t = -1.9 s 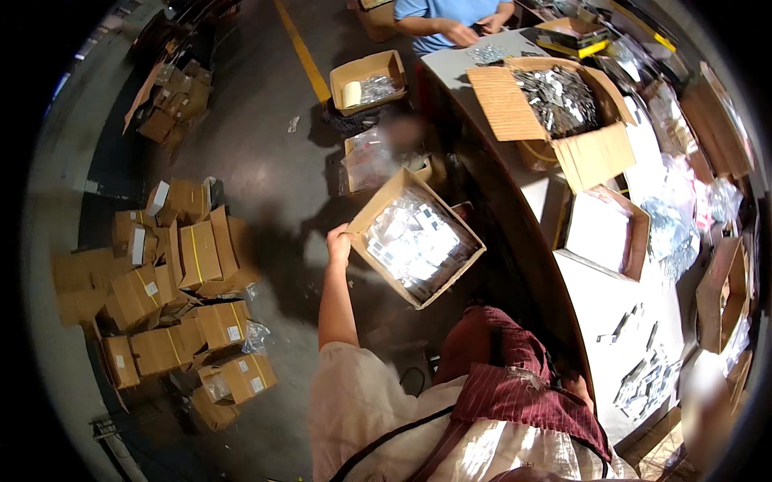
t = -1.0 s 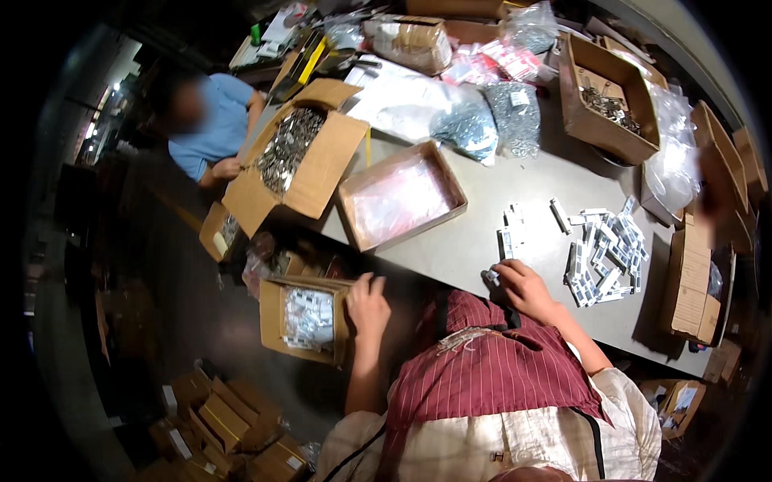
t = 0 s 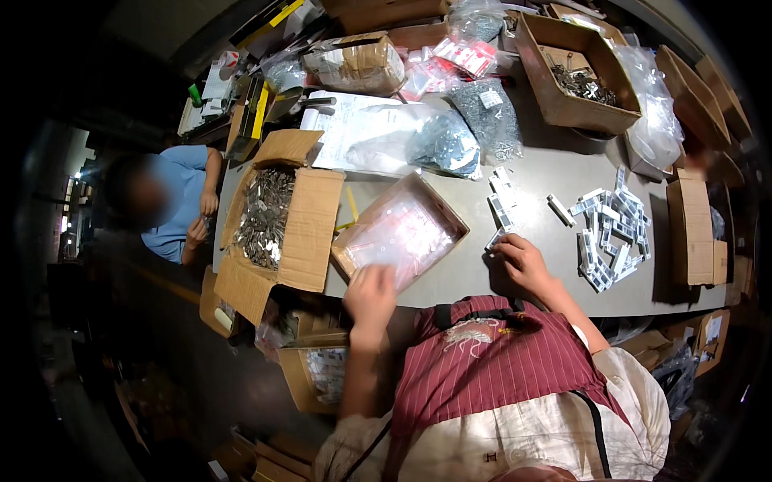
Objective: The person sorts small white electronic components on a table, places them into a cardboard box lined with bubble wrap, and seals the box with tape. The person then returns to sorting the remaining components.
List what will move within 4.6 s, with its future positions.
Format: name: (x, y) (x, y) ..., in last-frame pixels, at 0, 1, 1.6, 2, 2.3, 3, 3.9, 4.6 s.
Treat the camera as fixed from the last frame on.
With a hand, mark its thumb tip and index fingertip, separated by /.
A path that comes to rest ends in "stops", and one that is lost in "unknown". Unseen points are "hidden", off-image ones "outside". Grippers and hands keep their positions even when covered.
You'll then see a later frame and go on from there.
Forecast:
small clear zip bag: hidden (472, 259) (488, 269) (488, 268) (492, 269) (480, 260) (483, 257) (503, 259)
bunch of white rectangular components: (501, 199) (501, 199) (501, 199) (501, 199) (501, 199) (499, 195) (518, 236) (498, 262)
left hand: (391, 270)/(385, 272) (466, 251)/(464, 251) (493, 259)/(473, 265) (499, 262)/(485, 255) (499, 268)/(490, 257) (483, 268)/(483, 254) (489, 264)/(484, 248) (526, 272)/(516, 258)
right hand: (505, 261)/(494, 251) (479, 272)/(469, 244) (515, 259)/(511, 233) (523, 267)/(509, 244) (525, 270)/(511, 251) (502, 217)/(497, 210) (531, 252)/(532, 240) (519, 173)/(518, 163)

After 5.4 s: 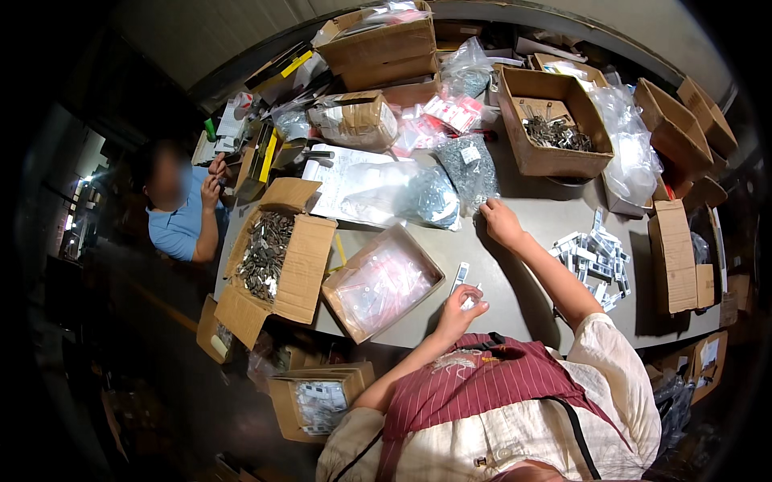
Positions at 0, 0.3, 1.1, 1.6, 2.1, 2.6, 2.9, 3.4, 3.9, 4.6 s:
pinch of tiny screws: hidden hidden (494, 228) (496, 223) (519, 235) (515, 229) hidden hidden hidden (471, 294)
right hand: (488, 218)/(484, 211) (494, 231)/(488, 225) (495, 237)/(494, 225) (502, 231)/(500, 227) (535, 217)/(510, 222) (513, 229)/(520, 234) (511, 224)/(517, 221) (509, 224)/(511, 218) (503, 228)/(504, 222) (480, 278)/(461, 290)

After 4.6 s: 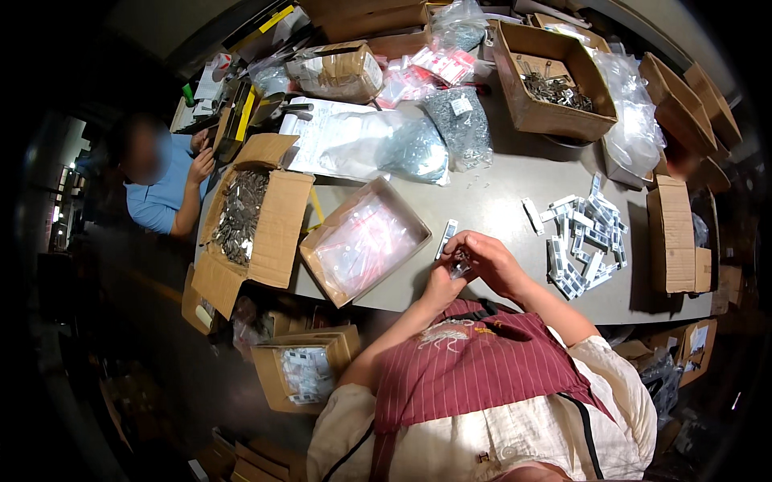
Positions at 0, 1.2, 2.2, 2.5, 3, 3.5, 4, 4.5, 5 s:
small clear zip bag: (458, 264) (465, 261) (462, 279) (460, 279) (441, 283) (327, 356) hidden hidden hidden
small clear zip bag: hidden hidden hidden hidden hidden hidden (379, 221) (403, 234) (437, 275)
bunch of white rectangular components: (457, 268) (465, 261) (461, 283) (459, 283) (441, 285) (330, 356) hidden hidden hidden
left hand: (476, 274)/(474, 256) (449, 256)/(450, 254) (455, 259)/(453, 259) (456, 259)/(454, 259) (422, 257)/(424, 258) (302, 361)/(304, 356) (300, 343)/(297, 340) (403, 243)/(386, 221) (429, 261)/(434, 250)
right hand: (470, 237)/(449, 250) (475, 264)/(475, 248) (469, 269)/(468, 264) (472, 274)/(474, 266) (464, 272)/(469, 266) (390, 245)/(385, 233) (381, 222)/(371, 214) (424, 214)/(412, 204) (446, 277)/(442, 263)

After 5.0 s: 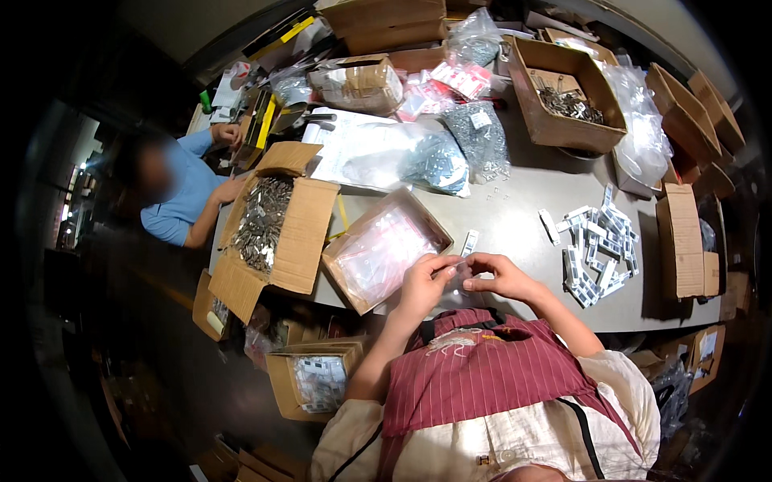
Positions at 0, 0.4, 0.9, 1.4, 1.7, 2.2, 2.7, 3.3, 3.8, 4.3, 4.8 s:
small clear zip bag: (458, 283) (464, 294) (470, 278) (472, 277) (474, 271) (468, 274) (477, 276) (495, 271) (503, 271) (500, 272) (493, 275)
pinch of tiny screws: hidden hidden hidden hidden (500, 193) (501, 181) (511, 212) (519, 237) (514, 247) (520, 246) (499, 263)
left hand: (451, 270)/(456, 259) (459, 269)/(454, 272) (474, 271)/(463, 268) (482, 277)/(471, 265) (477, 272)/(474, 246) (477, 281)/(472, 256) (488, 282)/(485, 263) (503, 282)/(503, 264) (511, 282)/(511, 263) (508, 285)/(511, 267) (499, 282)/(501, 264)
right hand: (467, 285)/(463, 272) (475, 288)/(472, 286) (489, 261)/(487, 237) (504, 274)/(492, 258) (501, 298)/(474, 277) (507, 190)/(499, 181) (518, 223)/(512, 216) (530, 249)/(524, 238) (517, 250)/(517, 241) (521, 252)/(526, 245) (504, 266)/(509, 259)

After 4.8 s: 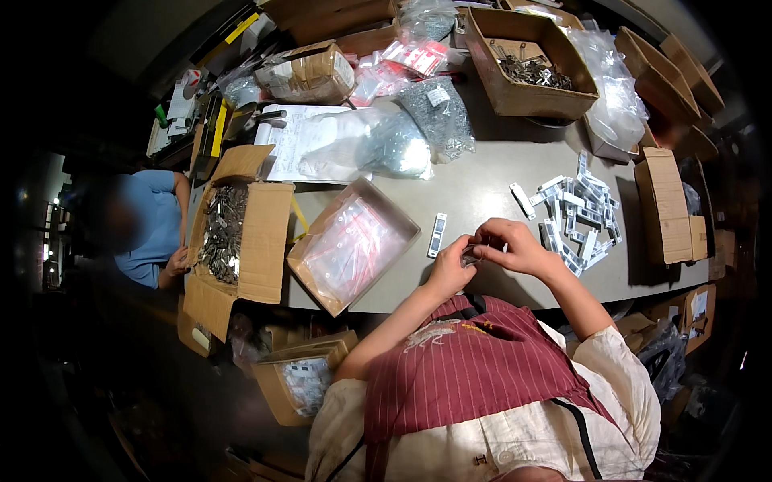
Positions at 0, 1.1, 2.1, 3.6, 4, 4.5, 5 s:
small clear zip bag: (468, 257) (452, 260) (372, 273) hidden hidden (440, 279) (438, 244)
white rectangular component: (437, 235) (437, 235) (434, 241) (462, 246) (464, 255) (438, 284) (435, 241)
white rectangular component: hidden hidden (435, 263) (460, 254) (463, 263) (444, 288) (443, 244)
left hand: (475, 264)/(475, 245) (458, 269)/(454, 245) (382, 263)/(378, 254) (427, 276)/(425, 263) (448, 277)/(448, 264) (462, 271)/(467, 244) (437, 243)/(443, 229)
right hand: (478, 248)/(483, 240) (484, 274)/(463, 263) (460, 268)/(448, 249) (467, 247)/(462, 235) (457, 267)/(456, 256) (472, 267)/(450, 258) (458, 242)/(459, 233)

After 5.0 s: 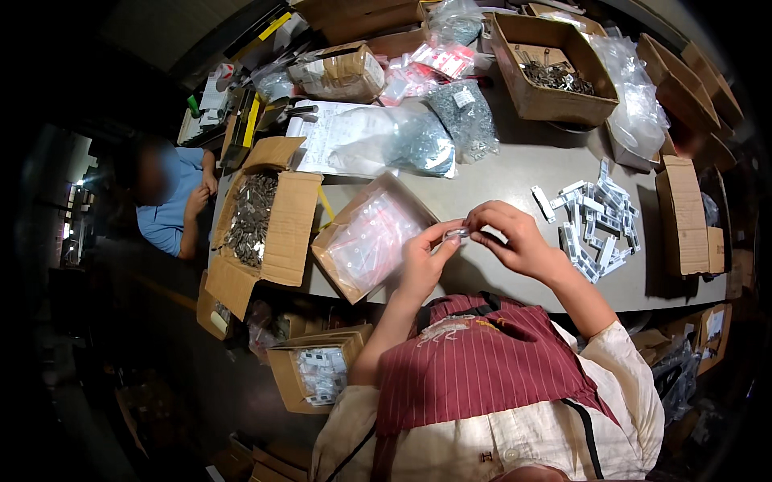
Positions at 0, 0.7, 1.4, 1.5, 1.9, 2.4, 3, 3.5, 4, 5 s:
small clear zip bag: (456, 239) (475, 235) (455, 240) (451, 241) (423, 271) (357, 330) hidden hidden hidden hidden
small clear zip bag: hidden hidden hidden hidden hidden hidden (393, 217) (423, 240) (455, 275) (466, 266)
white rectangular component: (454, 236) (468, 237) (443, 256) (439, 259) (422, 272) (355, 328) hidden hidden hidden hidden
white rectangular component: (460, 236) (482, 240) (452, 259) (447, 262) (427, 274) (360, 334) hidden hidden hidden hidden
left hand: (456, 238)/(462, 225) (465, 244)/(472, 227) (447, 234)/(447, 232) (445, 237)/(445, 235) (404, 267)/(405, 266) (337, 337)/(337, 336) (325, 337)/(321, 332) (410, 242)/(411, 237) (439, 252)/(439, 250) (469, 259)/(456, 255)
right hand: (476, 237)/(476, 228) (481, 210)/(481, 209) (463, 239)/(465, 225) (461, 244)/(462, 232) (443, 271)/(439, 260) (384, 303)/(372, 289) (390, 214)/(392, 212) (454, 223)/(425, 223) (467, 265)/(463, 263) (487, 259)/(480, 232)

